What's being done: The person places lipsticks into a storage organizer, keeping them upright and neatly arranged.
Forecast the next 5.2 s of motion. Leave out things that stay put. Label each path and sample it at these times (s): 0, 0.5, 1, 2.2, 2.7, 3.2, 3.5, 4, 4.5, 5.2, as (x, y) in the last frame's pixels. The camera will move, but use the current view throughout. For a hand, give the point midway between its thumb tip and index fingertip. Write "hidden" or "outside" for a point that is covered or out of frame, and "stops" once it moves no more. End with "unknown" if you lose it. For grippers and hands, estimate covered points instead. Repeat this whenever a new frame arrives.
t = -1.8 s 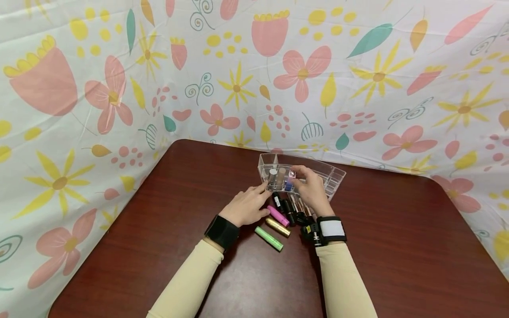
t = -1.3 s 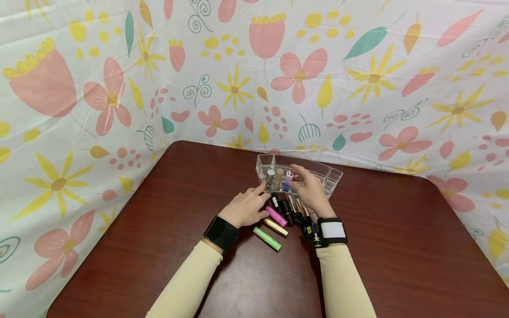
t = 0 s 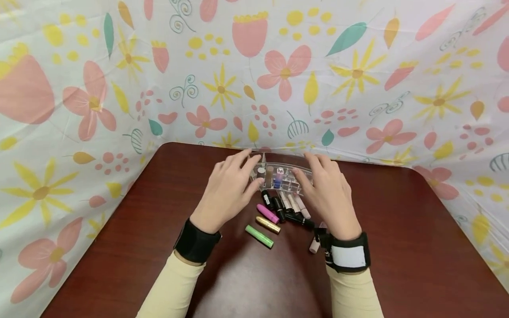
black lipstick with white label: (266, 201) (266, 201) (266, 201) hidden hidden (269, 197) (271, 190) (279, 183) (292, 177) (294, 178)
left hand: (269, 168) (264, 163) (271, 178) (277, 196) (272, 201) (273, 198) (275, 195) (276, 180) (288, 176) (290, 179)
right hand: (308, 162) (325, 163) (315, 176) (272, 210) (269, 214) (270, 212) (281, 201) (290, 186) (304, 179) (306, 183)

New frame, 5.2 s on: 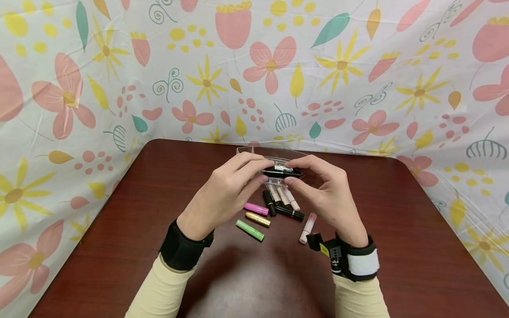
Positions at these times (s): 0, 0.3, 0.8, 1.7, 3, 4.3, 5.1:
left hand: (277, 172) (280, 167) (286, 169) (281, 171) (280, 170) (280, 171) (264, 214)
right hand: (293, 176) (292, 172) (284, 175) (284, 165) (279, 169) (282, 166) (294, 163)

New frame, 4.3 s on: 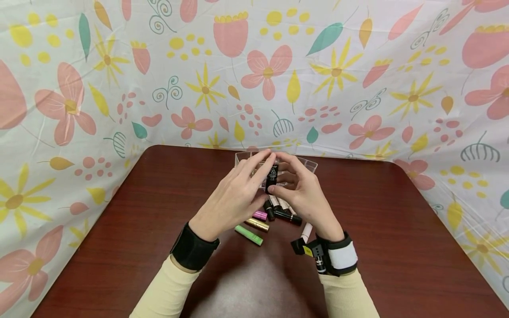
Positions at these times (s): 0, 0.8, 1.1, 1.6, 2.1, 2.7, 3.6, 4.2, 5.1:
black lipstick with white label: (272, 177) (284, 173) (280, 172) (276, 176) (273, 178) stops
left hand: (277, 174) (262, 218) (260, 218) (258, 222) (258, 225) (259, 224) (255, 214) stops
right hand: (278, 170) (292, 167) (288, 167) (286, 169) (282, 169) (284, 169) (279, 181) (267, 214) (266, 216)

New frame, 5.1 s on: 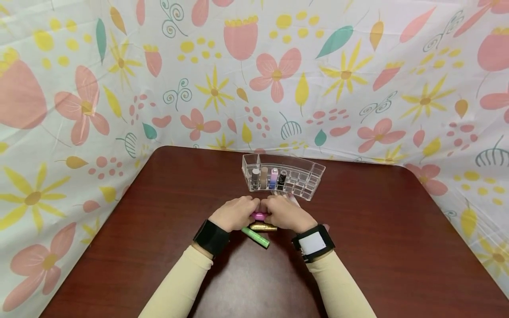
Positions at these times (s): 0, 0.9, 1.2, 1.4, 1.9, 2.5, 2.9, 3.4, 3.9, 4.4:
bright pink lipstick: (259, 216) (271, 175) (274, 175) (277, 177) (275, 179) stops
left hand: (260, 214) (272, 177) (274, 177) (276, 179) (275, 177) (283, 175) (289, 179) stops
right hand: (273, 218) (288, 177) (293, 177) (297, 181) (292, 185) (280, 182) (283, 177) (288, 166) stops

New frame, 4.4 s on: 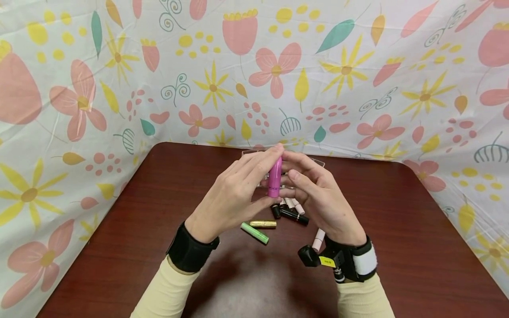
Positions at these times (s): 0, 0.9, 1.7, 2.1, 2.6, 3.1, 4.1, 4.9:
bright pink lipstick: (274, 176) (282, 173) (293, 172) (293, 174) (291, 178) stops
left hand: (290, 175) (290, 179) (274, 221) (275, 223) (275, 226) (273, 225) (261, 215) (260, 221)
right hand: (290, 163) (290, 160) (302, 169) (301, 170) (299, 172) (297, 171) (275, 216) (277, 224)

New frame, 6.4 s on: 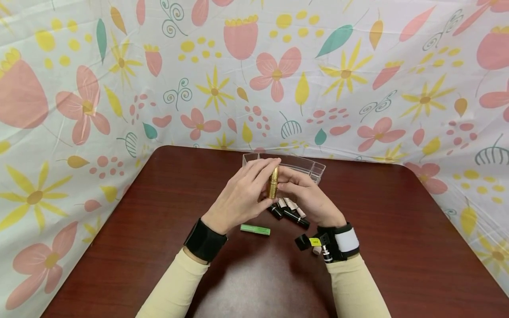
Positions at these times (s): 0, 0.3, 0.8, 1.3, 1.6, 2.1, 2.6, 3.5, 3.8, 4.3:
left hand: (286, 181) (286, 179) (285, 180) (285, 180) (285, 180) (285, 179) (284, 179) (278, 175) (275, 178) (274, 179)
right hand: (278, 179) (278, 178) (277, 179) (276, 179) (276, 180) (275, 179) (275, 180) (287, 175) stops

